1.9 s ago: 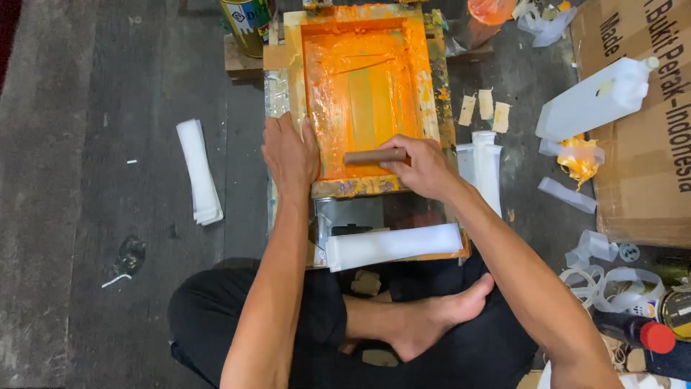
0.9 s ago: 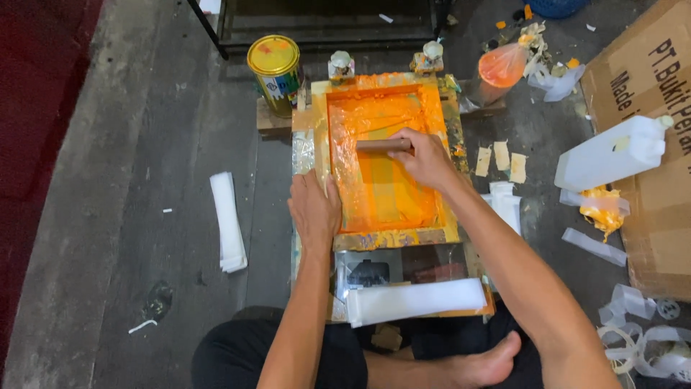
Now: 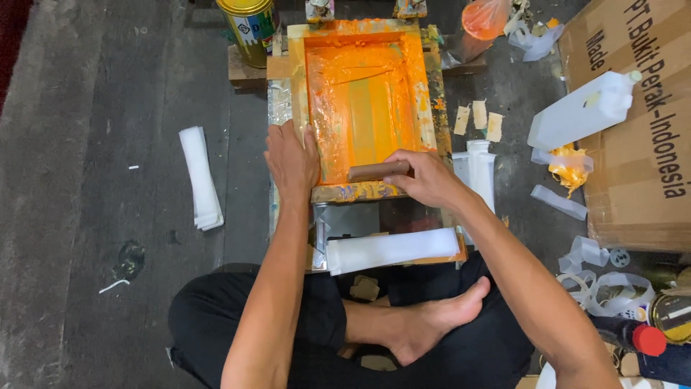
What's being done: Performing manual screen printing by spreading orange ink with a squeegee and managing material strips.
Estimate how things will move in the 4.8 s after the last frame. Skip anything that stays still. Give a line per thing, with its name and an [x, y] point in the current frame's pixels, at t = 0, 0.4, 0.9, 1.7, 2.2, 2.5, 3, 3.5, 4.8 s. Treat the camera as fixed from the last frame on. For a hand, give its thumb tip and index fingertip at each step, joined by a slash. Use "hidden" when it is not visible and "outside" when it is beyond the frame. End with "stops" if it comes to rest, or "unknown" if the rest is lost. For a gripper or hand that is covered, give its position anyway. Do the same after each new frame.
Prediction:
brown wooden squeegee: [379, 171] [427, 135] [427, 143] [430, 143] [430, 142] [438, 110] stops
wooden printing screen with orange ink: [362, 108] [362, 108] [362, 108] [362, 108] [362, 108] [362, 108] [368, 82] [369, 81] [367, 95]
translucent white strip: hidden hidden hidden hidden hidden hidden [369, 174] [367, 170] [318, 199]
left hand: [309, 127]/[297, 126] [308, 125]/[296, 124] [309, 135]/[297, 128] [328, 207]/[296, 173] [328, 205]/[301, 181] [322, 200]/[301, 181] [310, 159]/[285, 141] [308, 150]/[282, 134] [307, 199]/[292, 185]
right hand: [390, 177]/[387, 172] [426, 151]/[430, 154] [434, 152]/[437, 165] [436, 153]/[441, 172] [435, 159]/[444, 183] [441, 208]/[442, 220] [373, 218]/[371, 204] [360, 218]/[362, 194] [373, 155]/[358, 157]

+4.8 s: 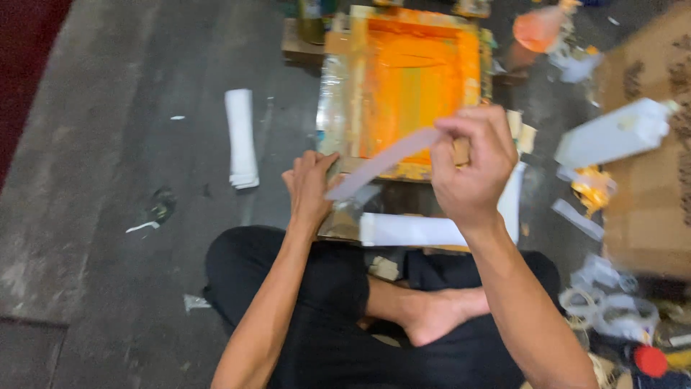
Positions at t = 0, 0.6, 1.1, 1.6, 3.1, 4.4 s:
translucent white strip: [383, 161] [209, 107] [241, 125] [246, 125] hidden hidden
left hand: [347, 173]/[335, 159] [219, 148]/[221, 146] [222, 145]/[229, 150] [238, 145]/[243, 151] [377, 185]/[385, 179] [453, 218]/[449, 222]
right hand: [445, 127]/[435, 125] [225, 101]/[220, 104] [251, 153]/[240, 145] [258, 156]/[255, 139] [473, 216]/[470, 193] [505, 228]/[524, 211]

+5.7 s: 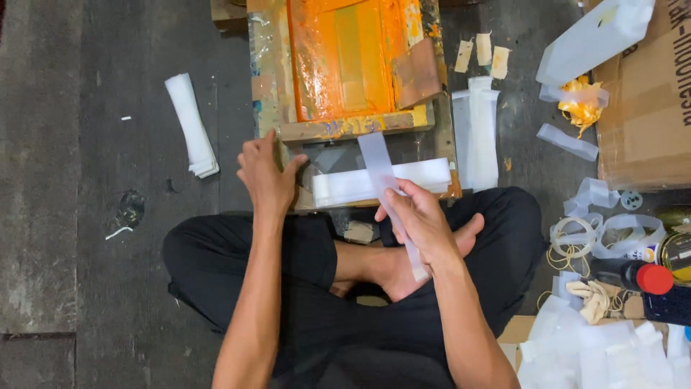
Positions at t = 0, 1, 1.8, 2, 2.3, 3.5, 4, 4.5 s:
wooden printing screen with orange ink: [351, 52] [344, 9] outside outside outside outside outside [343, 11]
translucent white strip: [391, 203] [357, 122] [354, 95] [353, 95] [352, 94] [350, 91] [350, 91] [350, 110]
left hand: [305, 156]/[275, 133] [277, 86]/[251, 62] [268, 53]/[239, 34] [268, 54]/[241, 33] [264, 52]/[238, 31] [269, 56]/[241, 35] [267, 54]/[239, 34] [281, 96]/[264, 84]
right hand: [391, 192]/[381, 183] [372, 167]/[384, 150] [348, 157]/[361, 137] [344, 157]/[358, 136] [349, 155]/[361, 134] [347, 152]/[357, 127] [347, 155]/[356, 131] [367, 175]/[353, 156]

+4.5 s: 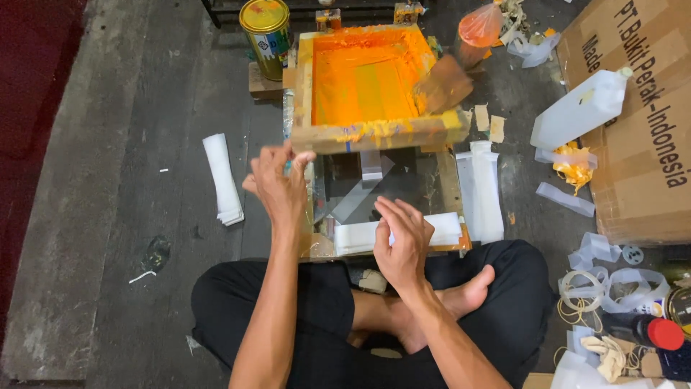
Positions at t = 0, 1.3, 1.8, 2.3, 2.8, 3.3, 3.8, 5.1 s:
brown wooden squeegee: [443, 85] [424, 122] [374, 79] [376, 138] [378, 141] [368, 89] [376, 150] [371, 110]
wooden printing screen with orange ink: [370, 86] [368, 108] stops
left hand: [313, 150]/[298, 139] [327, 117]/[312, 117] [322, 115]/[310, 115] stops
right hand: [385, 220]/[373, 202] [413, 138]/[423, 131] [377, 98]/[373, 84] [378, 154]/[372, 145] [387, 158]/[383, 151] [379, 105]/[373, 93] [385, 164]/[380, 156] [382, 127]/[378, 115]

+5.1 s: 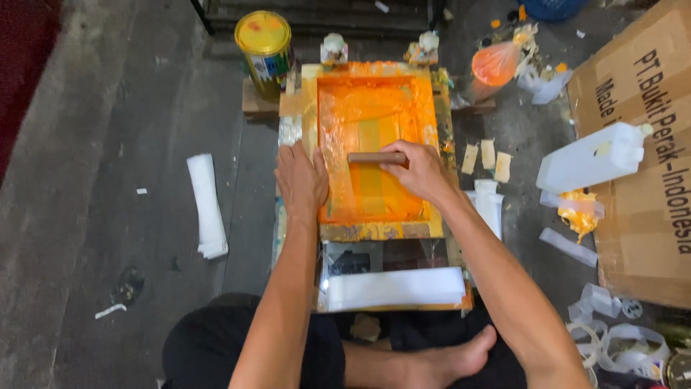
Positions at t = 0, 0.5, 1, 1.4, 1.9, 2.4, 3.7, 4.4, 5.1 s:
brown wooden squeegee: [377, 158] [382, 211] [384, 160] [372, 137] [380, 203] [380, 208] [379, 206] [374, 125] [380, 209]
right hand: [385, 167]/[382, 155] [388, 214]/[387, 206] [391, 170]/[386, 158] [383, 148]/[379, 136] [387, 211]/[386, 203] [389, 212]/[386, 209] [389, 209]/[384, 199] [384, 134]/[380, 124] [390, 213]/[385, 202]

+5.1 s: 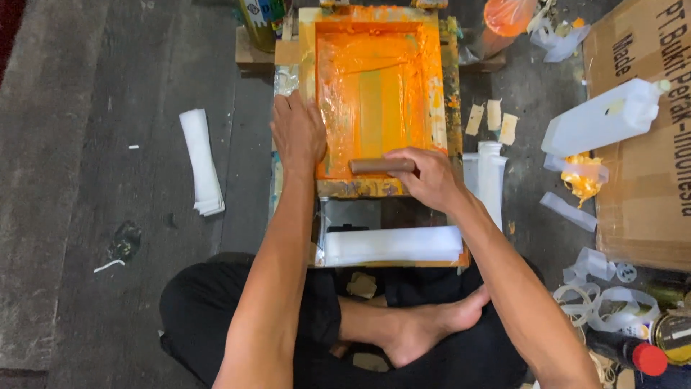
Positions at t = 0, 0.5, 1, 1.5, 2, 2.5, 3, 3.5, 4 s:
brown wooden squeegee: [382, 166] [388, 108] [379, 112] [383, 166] [388, 98] [376, 116] [382, 163] [386, 114] [377, 106]
right hand: [393, 171]/[388, 159] [394, 118]/[396, 110] [392, 119]/[389, 112] [390, 169]/[388, 163] [398, 104]/[393, 95] [386, 122]/[385, 113] [391, 166]/[389, 159] [397, 123]/[394, 114] [386, 110]/[385, 103]

